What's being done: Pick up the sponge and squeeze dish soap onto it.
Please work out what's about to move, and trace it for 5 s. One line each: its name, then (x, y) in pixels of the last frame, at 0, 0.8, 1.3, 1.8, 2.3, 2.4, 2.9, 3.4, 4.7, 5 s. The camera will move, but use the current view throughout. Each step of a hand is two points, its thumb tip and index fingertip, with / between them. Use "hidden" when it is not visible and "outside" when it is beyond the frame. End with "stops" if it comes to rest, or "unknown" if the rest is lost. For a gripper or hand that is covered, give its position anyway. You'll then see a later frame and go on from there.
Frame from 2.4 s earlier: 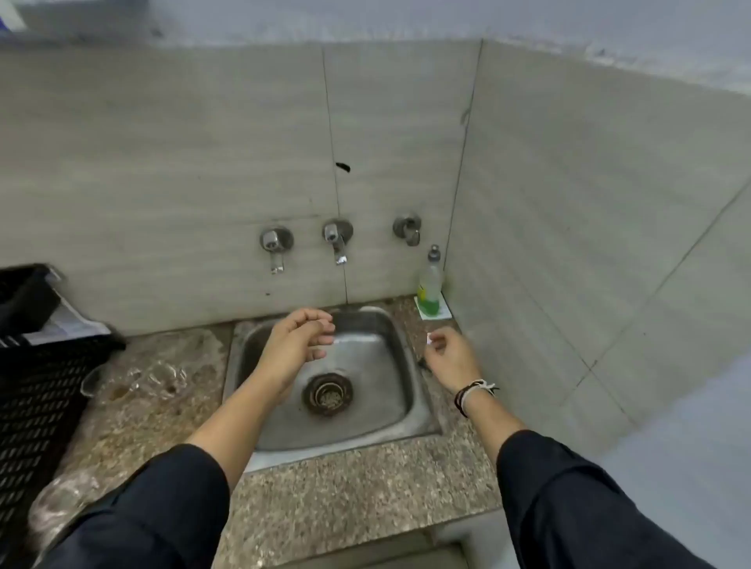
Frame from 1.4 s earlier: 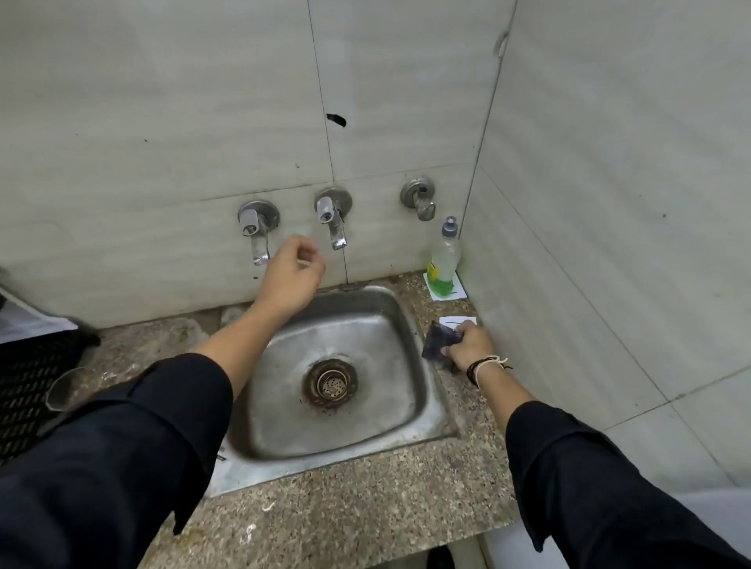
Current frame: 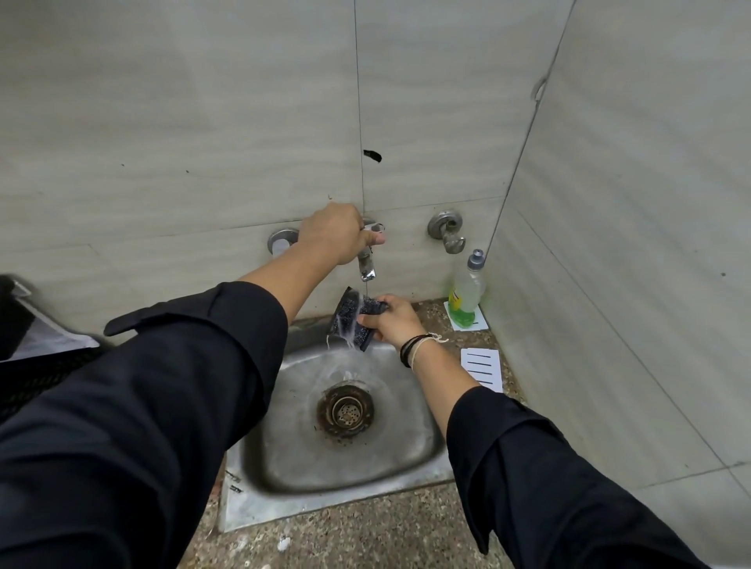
dark scouring sponge: (356, 318) (339, 307) (355, 298) (363, 298) (372, 288) (374, 287) (353, 310) (378, 311) (372, 337) (376, 345)
green dish soap bottle: (467, 291) (467, 291) (467, 291) (467, 291) (467, 291) (467, 291) (467, 291) (467, 291) (444, 306) (451, 298)
left hand: (384, 235)/(357, 240) (383, 234)/(360, 242) (383, 235)/(358, 243) (381, 233)/(361, 240) (380, 234)/(362, 239) (379, 234)/(361, 240) (376, 251)/(378, 238) (358, 309)/(332, 302) (359, 338)/(358, 336) (363, 347)/(363, 346)
right hand: (358, 324)/(366, 310) (341, 306)/(351, 293) (360, 301)/(366, 293) (376, 300)/(380, 298) (376, 300)/(380, 297) (379, 300)/(383, 295) (364, 319)/(365, 300) (385, 323)/(392, 309) (460, 332)/(442, 295) (464, 314)/(439, 287)

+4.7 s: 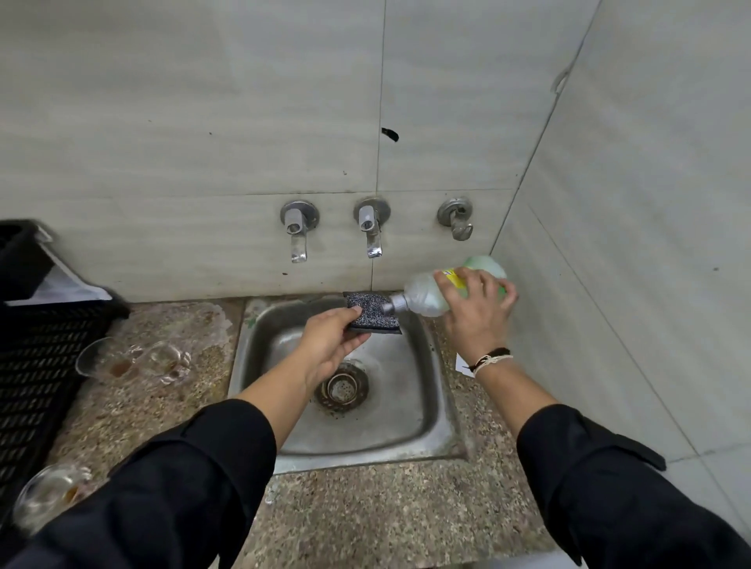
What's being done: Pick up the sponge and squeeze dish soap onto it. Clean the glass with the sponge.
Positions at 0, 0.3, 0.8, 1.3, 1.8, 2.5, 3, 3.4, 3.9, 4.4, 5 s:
dark scouring sponge: (373, 312) (376, 319) (373, 324) (376, 316) (359, 323) (323, 371) (248, 410) (274, 392) (390, 371) (357, 337) (297, 341)
green dish soap bottle: (446, 290) (453, 280) (464, 291) (463, 297) (477, 276) stops
clear glass cup: hidden hidden hidden (120, 492) (120, 492) (120, 492) (120, 492) (146, 462) (286, 372) (304, 351) (268, 336)
left hand: (361, 312)/(360, 310) (363, 320)/(364, 320) (360, 323)/(359, 323) (363, 319)/(363, 317) (343, 327)/(346, 325) (306, 400)/(318, 376) (159, 511)/(145, 517) (159, 479)/(176, 469) (290, 393)/(282, 405) (302, 369)/(290, 396) (278, 353)/(264, 375)
right hand: (459, 316)/(444, 278) (464, 296)/(443, 268) (474, 313)/(458, 281) (468, 320)/(465, 286) (465, 284)/(484, 285) (338, 382)/(334, 376) (266, 420)/(271, 410) (287, 402)/(297, 389) (401, 377)/(404, 375) (356, 350)/(360, 334) (310, 347)/(302, 349)

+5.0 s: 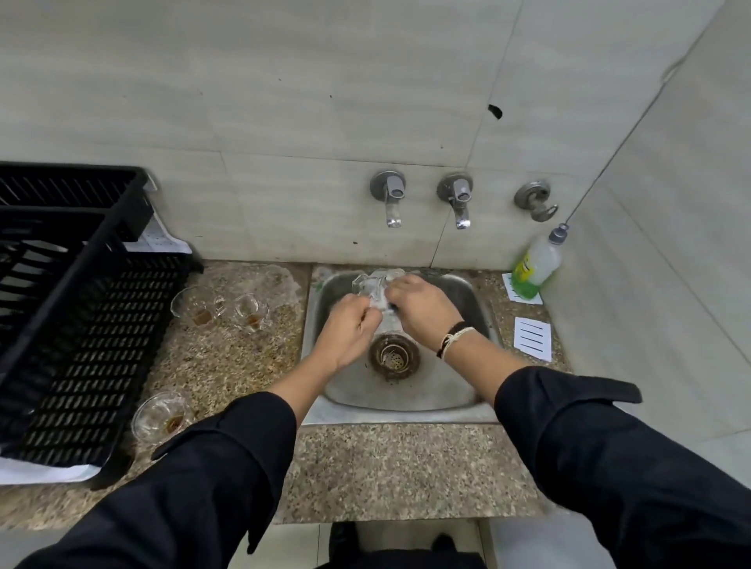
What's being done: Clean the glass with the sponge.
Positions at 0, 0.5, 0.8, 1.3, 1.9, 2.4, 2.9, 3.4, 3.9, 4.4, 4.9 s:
dark scouring sponge: (391, 299) (405, 275) (415, 278) (415, 277) (418, 285) (424, 284) (418, 284) (434, 282) (438, 277) (416, 276) (402, 289)
clear glass cup: (374, 290) (385, 278) (401, 281) (406, 279) (419, 284) (421, 283) (422, 280) (421, 284) (423, 282) (425, 297) (390, 298)
left hand: (374, 308)/(364, 326) (393, 303)/(393, 317) (399, 306)/(400, 319) (403, 299)/(400, 317) (409, 295)/(407, 314) (413, 293)/(411, 310) (409, 282)/(400, 303) (415, 302)/(409, 320) (408, 287)/(400, 310) (425, 297)/(411, 307) (389, 304)/(386, 287)
right hand: (402, 306)/(396, 307) (407, 291)/(400, 274) (406, 298)/(402, 299) (411, 290)/(407, 295) (438, 294)/(421, 294) (428, 299)/(418, 297) (442, 295)/(416, 285) (430, 302)/(422, 292) (433, 283)/(433, 278) (430, 295)/(414, 268) (405, 303)/(400, 278)

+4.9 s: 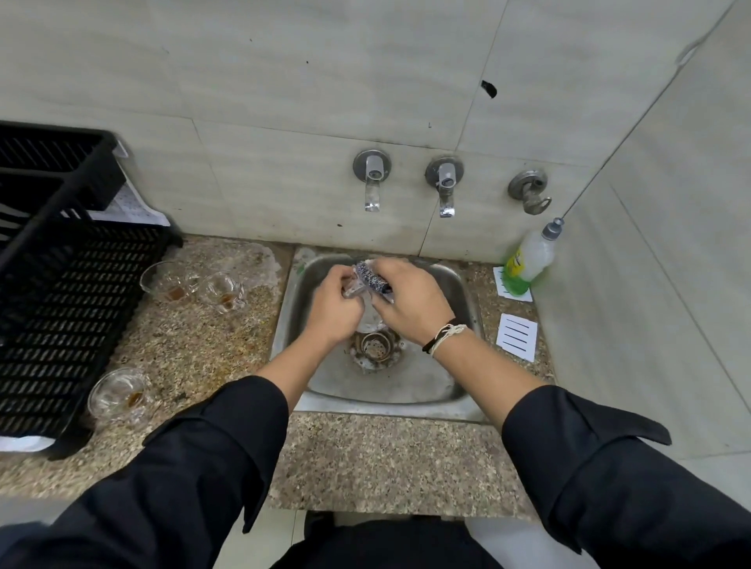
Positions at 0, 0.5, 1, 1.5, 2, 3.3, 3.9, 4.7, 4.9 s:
dark scouring sponge: (373, 278) (367, 276) (362, 273) (359, 259) (372, 252) (371, 260) (372, 276) (373, 270) (371, 268)
clear glass cup: (360, 287) (352, 278) (345, 277) (347, 274) (353, 268) (350, 281) (361, 290) (356, 287) (352, 287)
left hand: (360, 293)/(359, 275) (350, 287)/(347, 262) (341, 289)/(344, 262) (343, 282)/(343, 260) (341, 275)/(347, 251) (350, 289)/(351, 271) (359, 292)/(361, 276) (351, 283)/(353, 272) (344, 282)/(347, 271)
right hand: (374, 294)/(372, 267) (373, 291)/(366, 264) (364, 287)/(361, 274) (363, 281)/(359, 266) (366, 273)/(366, 280) (370, 285)/(370, 282) (374, 295)/(379, 280) (377, 298)/(373, 293) (377, 296)/(373, 292)

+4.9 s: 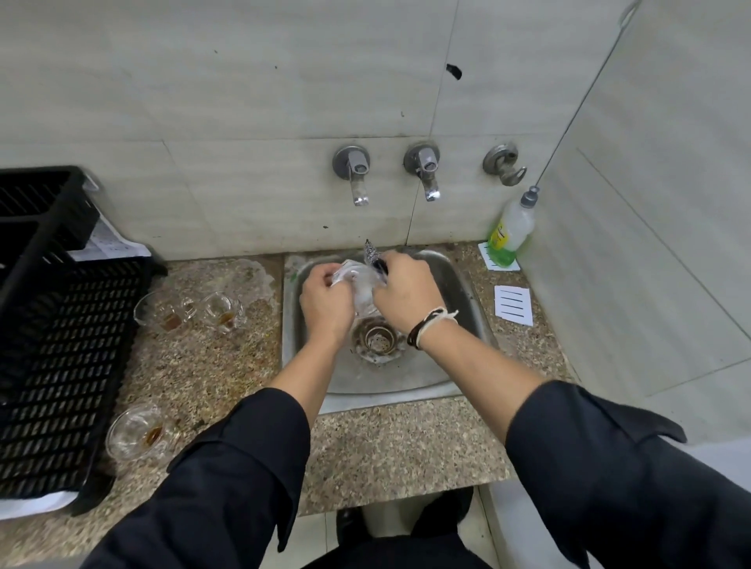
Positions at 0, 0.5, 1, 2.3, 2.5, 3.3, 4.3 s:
dark scouring sponge: (374, 258) (373, 245) (366, 241) (366, 268) (363, 259) (366, 284) (379, 261)
clear glass cup: (357, 282) (352, 268) (348, 269) (340, 267) (339, 267) (369, 305) (352, 286)
left hand: (348, 277)/(349, 267) (343, 271)/(342, 257) (349, 281)/(350, 262) (328, 266)/(332, 255) (328, 266)/(332, 259) (350, 281)/(356, 281) (321, 266)/(329, 284)
right hand: (385, 284)/(380, 281) (374, 271)/(375, 272) (370, 268)/(371, 267) (359, 263)/(353, 266) (362, 250)/(361, 269) (358, 254)/(365, 281) (378, 251)/(388, 277)

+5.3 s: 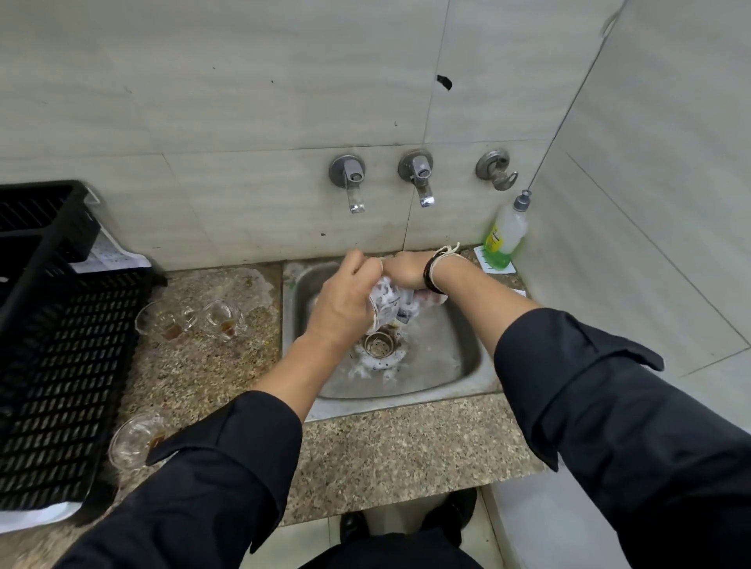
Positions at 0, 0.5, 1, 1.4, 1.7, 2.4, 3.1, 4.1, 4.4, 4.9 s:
dark scouring sponge: (401, 296) (380, 271) (380, 259) (350, 251) (360, 265) (347, 248) (325, 280) (336, 276) (315, 279) (316, 260)
clear glass cup: (385, 303) (352, 277) (353, 276) (336, 280) (335, 278) (323, 284) (321, 288) (317, 286) (321, 290) (324, 293)
left hand: (351, 291)/(374, 279) (333, 266)/(332, 270) (368, 273)/(363, 269) (339, 277)/(353, 276) (337, 286)/(344, 276) (303, 270)/(332, 271) (304, 274)/(317, 276) (291, 268)/(305, 271) (304, 265)/(324, 268) (312, 269)/(330, 272)
right hand: (379, 263)/(393, 287) (373, 252)/(380, 280) (376, 237)/(362, 257) (348, 259)/(355, 252) (341, 279)/(359, 265) (355, 262)/(356, 250) (321, 291)/(320, 293) (348, 282)/(335, 273) (332, 293)/(311, 262) (339, 274)/(311, 250)

